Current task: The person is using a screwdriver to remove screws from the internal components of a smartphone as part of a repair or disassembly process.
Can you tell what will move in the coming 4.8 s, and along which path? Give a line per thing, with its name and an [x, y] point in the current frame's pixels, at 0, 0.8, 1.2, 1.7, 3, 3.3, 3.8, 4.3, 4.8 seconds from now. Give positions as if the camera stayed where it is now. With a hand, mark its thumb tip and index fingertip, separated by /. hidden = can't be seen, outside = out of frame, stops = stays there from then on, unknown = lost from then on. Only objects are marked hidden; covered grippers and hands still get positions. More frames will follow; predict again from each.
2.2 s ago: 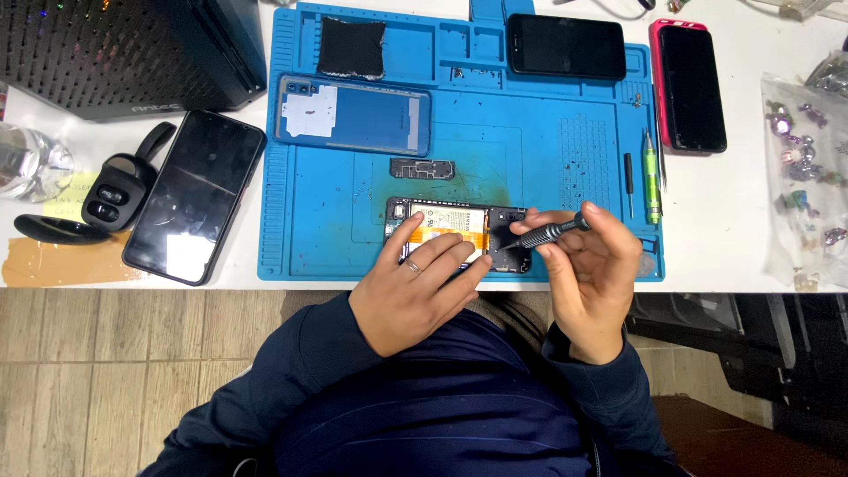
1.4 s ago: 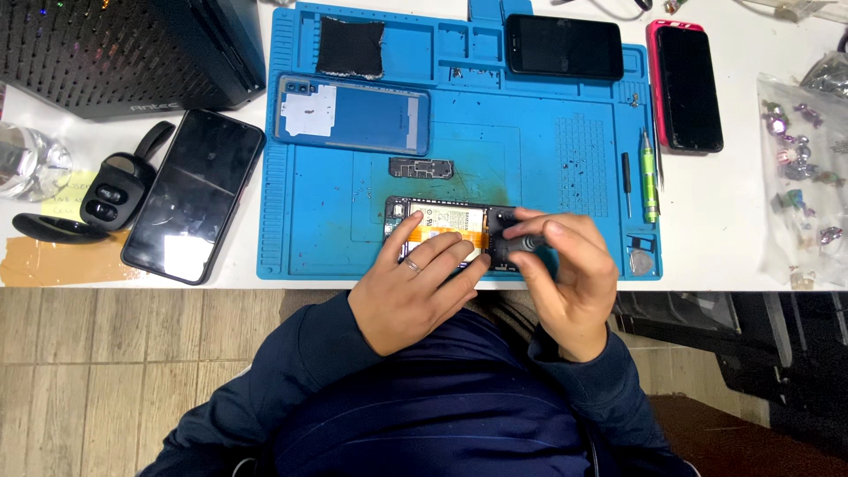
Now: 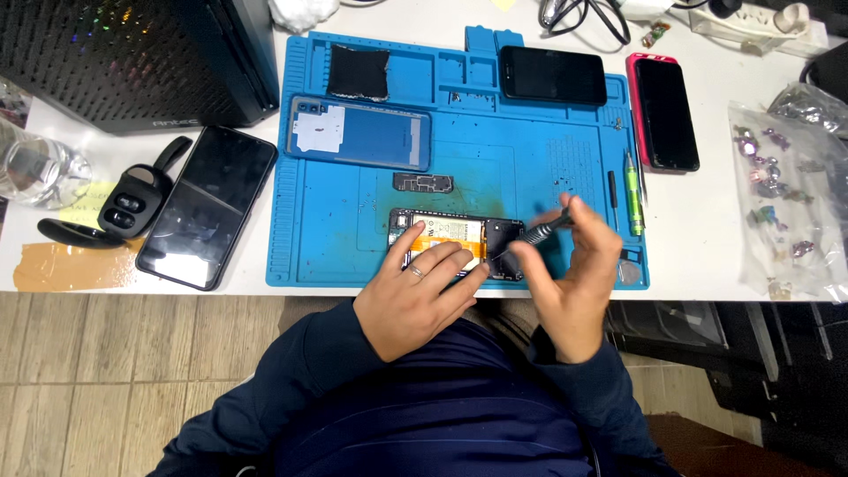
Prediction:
dark grey precision screwdriver: [535, 235] [524, 253] [537, 241] [599, 224] [615, 230] [615, 233] stops
small black phone cover plate: [423, 183] [423, 183] [423, 183] [423, 183] [423, 183] [426, 182] [433, 193] [411, 210] [421, 234]
left hand: [481, 293]/[486, 269] [480, 295]/[488, 270] [480, 295]/[488, 270] [463, 295]/[460, 259] [412, 214]/[396, 188] [411, 188]/[393, 177] [397, 201]/[401, 202] [386, 215]/[401, 219] [413, 265]/[427, 259]
right hand: [515, 245]/[574, 205] [511, 262]/[558, 228] [521, 253]/[581, 213] [571, 229]/[652, 195] [591, 235]/[666, 206] stops

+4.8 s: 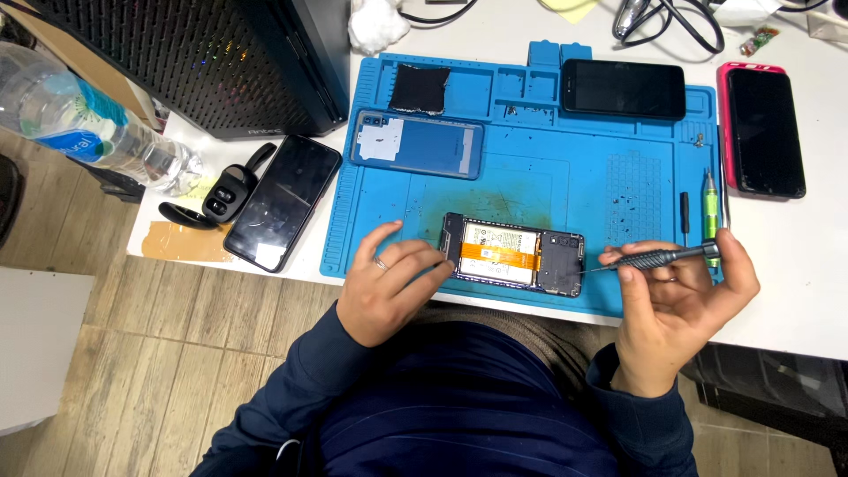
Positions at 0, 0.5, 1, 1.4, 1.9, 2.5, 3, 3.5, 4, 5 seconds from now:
dark grey precision screwdriver: [649, 260] [648, 260] [649, 259] [647, 260] [649, 259] [647, 259] [647, 258] [645, 257] [640, 257] [433, 169]
left hand: [434, 270]/[450, 266] [452, 282]/[448, 277] [451, 282]/[462, 218] [452, 283]/[462, 223] [452, 283]/[461, 232] [457, 277]/[461, 227] [450, 286]/[457, 213] [457, 269]/[457, 212] [399, 221]/[396, 172] [366, 213]/[376, 188]
right hand: [625, 261]/[716, 240] [622, 261]/[714, 240] [622, 260]/[714, 238] [621, 260]/[714, 238] [621, 260]/[712, 238] [622, 258]/[713, 238] [622, 260]/[711, 237] [621, 256]/[708, 235] [615, 255]/[703, 236] [429, 181]/[456, 136]

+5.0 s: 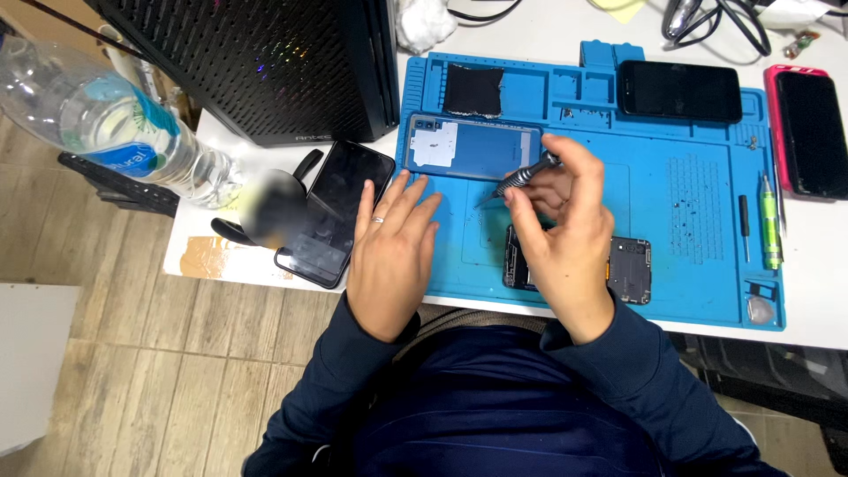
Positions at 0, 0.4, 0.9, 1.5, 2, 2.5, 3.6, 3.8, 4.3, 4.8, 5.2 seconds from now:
dark grey precision screwdriver: [518, 179] [517, 180] [571, 189] stops
right hand: [510, 191]/[548, 145] [508, 194]/[544, 145] [568, 201]/[617, 154] [563, 207]/[611, 160] [566, 205]/[613, 159] [569, 202]/[612, 157] [570, 197]/[615, 155] stops

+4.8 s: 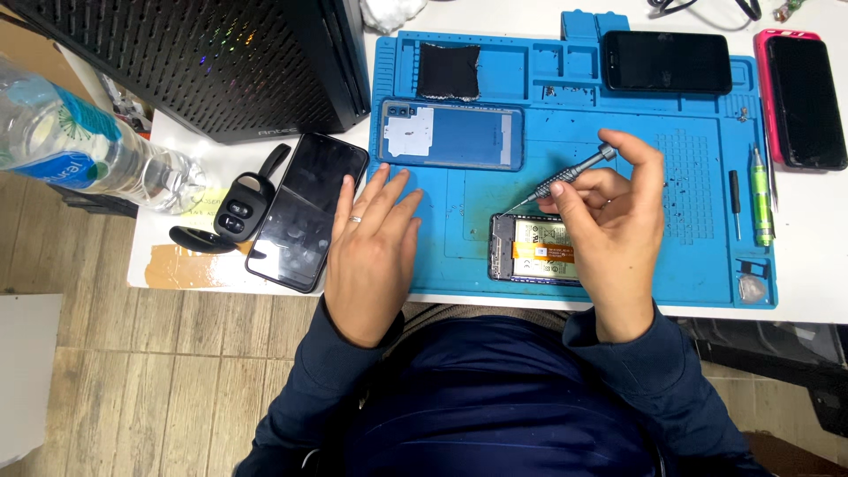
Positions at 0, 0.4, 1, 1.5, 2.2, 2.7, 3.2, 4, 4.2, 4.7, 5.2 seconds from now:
dark grey precision screwdriver: [559, 179] [558, 177] [557, 179] [554, 182] [527, 194] [518, 197] [531, 191] [528, 193] [524, 194] [520, 194] [523, 203]
right hand: [556, 186]/[601, 139] [553, 182]/[597, 136] [552, 185]/[598, 139] [550, 193]/[595, 139] [536, 203]/[546, 156] [527, 201]/[529, 161] [542, 195]/[551, 150] [545, 201]/[544, 147] [525, 205]/[530, 146] [500, 206]/[520, 152] [515, 213]/[525, 162]

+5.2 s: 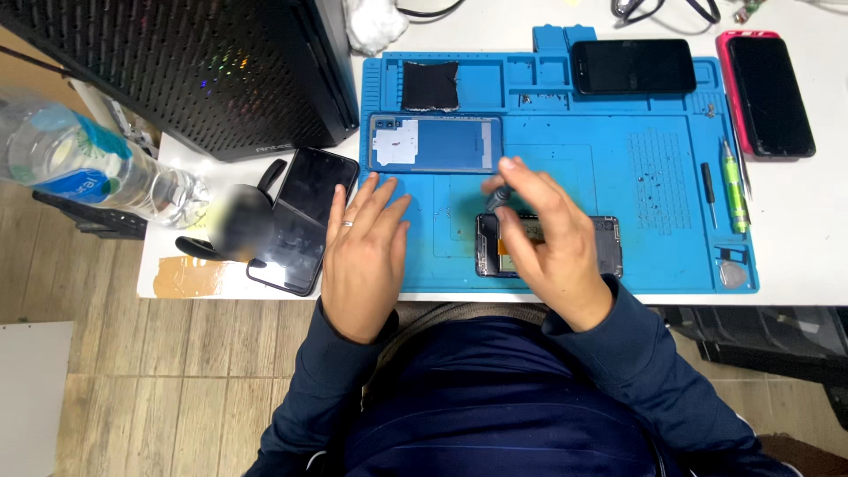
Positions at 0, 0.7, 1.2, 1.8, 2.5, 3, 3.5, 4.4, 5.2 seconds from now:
dark grey precision screwdriver: [498, 199] [457, 177] [483, 177] [547, 184] [549, 182] [534, 195] [547, 184] stops
left hand: [406, 224]/[409, 200] [406, 222]/[406, 198] [405, 223]/[407, 199] [400, 222]/[409, 200] [401, 221]/[408, 201] [401, 222]/[408, 199] [401, 222]/[409, 200] [450, 214]/[460, 202] [441, 217]/[454, 205]
right hand: [493, 209]/[495, 160] [459, 186]/[469, 131] [489, 187]/[515, 128] [540, 193]/[586, 145] [543, 190]/[589, 143] [526, 206]/[568, 156] [539, 194]/[584, 147] [530, 188]/[573, 140] [540, 187]/[584, 141]

